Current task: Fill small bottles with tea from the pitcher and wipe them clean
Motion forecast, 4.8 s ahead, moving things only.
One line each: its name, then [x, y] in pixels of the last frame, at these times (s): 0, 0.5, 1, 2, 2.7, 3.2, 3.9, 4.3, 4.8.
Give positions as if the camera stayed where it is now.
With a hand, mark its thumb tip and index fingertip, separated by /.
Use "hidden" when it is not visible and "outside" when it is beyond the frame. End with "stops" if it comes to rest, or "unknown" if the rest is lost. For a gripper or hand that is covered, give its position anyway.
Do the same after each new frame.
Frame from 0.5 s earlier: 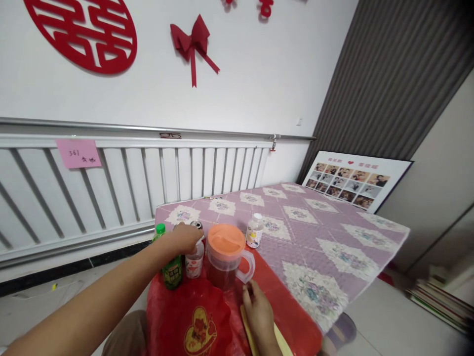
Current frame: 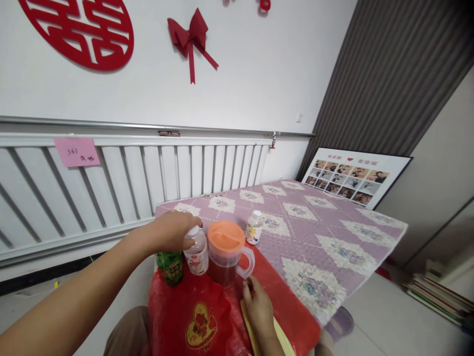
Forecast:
small clear plastic bottle with pink label: [196, 252] [193, 302] stops
white bottle cap: [193, 230] [196, 280] [199, 279] [200, 281] [199, 282] [197, 280] [198, 280] [197, 281] [211, 277]
left hand: [192, 240]/[199, 230] [195, 295]/[197, 281] [195, 308]/[197, 268] [204, 298]/[199, 278] [203, 294]/[203, 282] unknown
right hand: [246, 282]/[241, 278] [246, 281]/[242, 277] [258, 274]/[256, 269] [195, 284]/[202, 268] [195, 286]/[206, 268] [194, 289]/[207, 261] [194, 287]/[209, 260] [192, 293]/[208, 261] [208, 282]/[213, 265]

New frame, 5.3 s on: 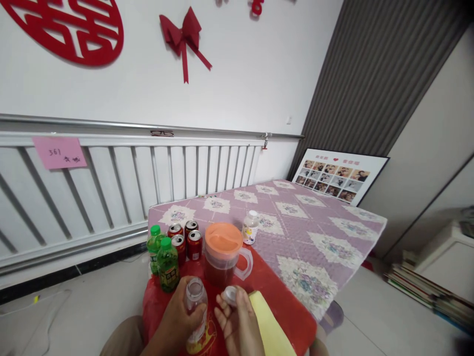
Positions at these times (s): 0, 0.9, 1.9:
white bottle cap: [230, 295] [232, 301] [232, 306]
right hand: [239, 289]/[232, 292] [236, 299]/[236, 295] [238, 295]/[233, 285]

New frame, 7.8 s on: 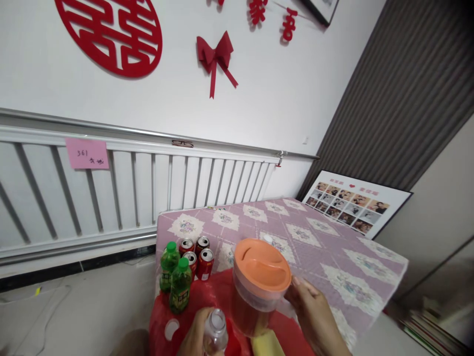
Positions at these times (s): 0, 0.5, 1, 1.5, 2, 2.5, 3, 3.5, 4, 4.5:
tea pitcher with orange lid: [258, 287] [277, 340] [273, 345] [266, 338] [261, 335] stops
right hand: [289, 275]/[286, 291] [308, 316]/[314, 342] [301, 320]/[308, 348] [293, 311]/[300, 339] [284, 309]/[298, 335] [282, 308]/[298, 333] [279, 307]/[295, 331] [278, 306]/[296, 329] [276, 306]/[296, 327] [275, 307]/[298, 324]

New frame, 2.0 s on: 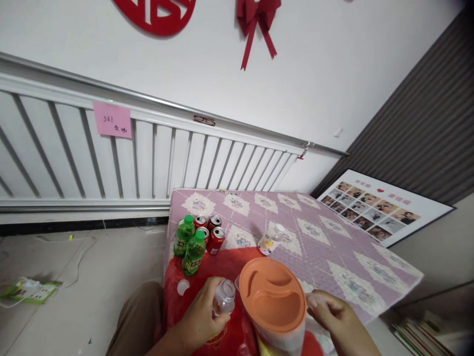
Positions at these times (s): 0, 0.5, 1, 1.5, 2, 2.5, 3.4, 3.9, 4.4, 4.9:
right hand: [302, 294]/[312, 319] [300, 293]/[312, 316] [297, 291]/[310, 314] [295, 290]/[311, 313] [293, 290]/[310, 312] [291, 290]/[313, 309] [292, 287]/[312, 306] stops

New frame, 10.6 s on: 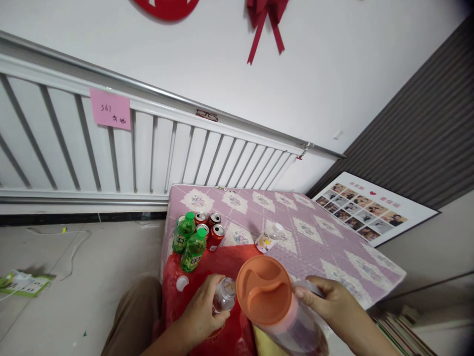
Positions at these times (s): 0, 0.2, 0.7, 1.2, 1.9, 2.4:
right hand: [290, 285]/[316, 302] [291, 285]/[314, 301] [292, 285]/[315, 302] [292, 285]/[316, 302] [294, 286]/[318, 303] [296, 285]/[326, 302]

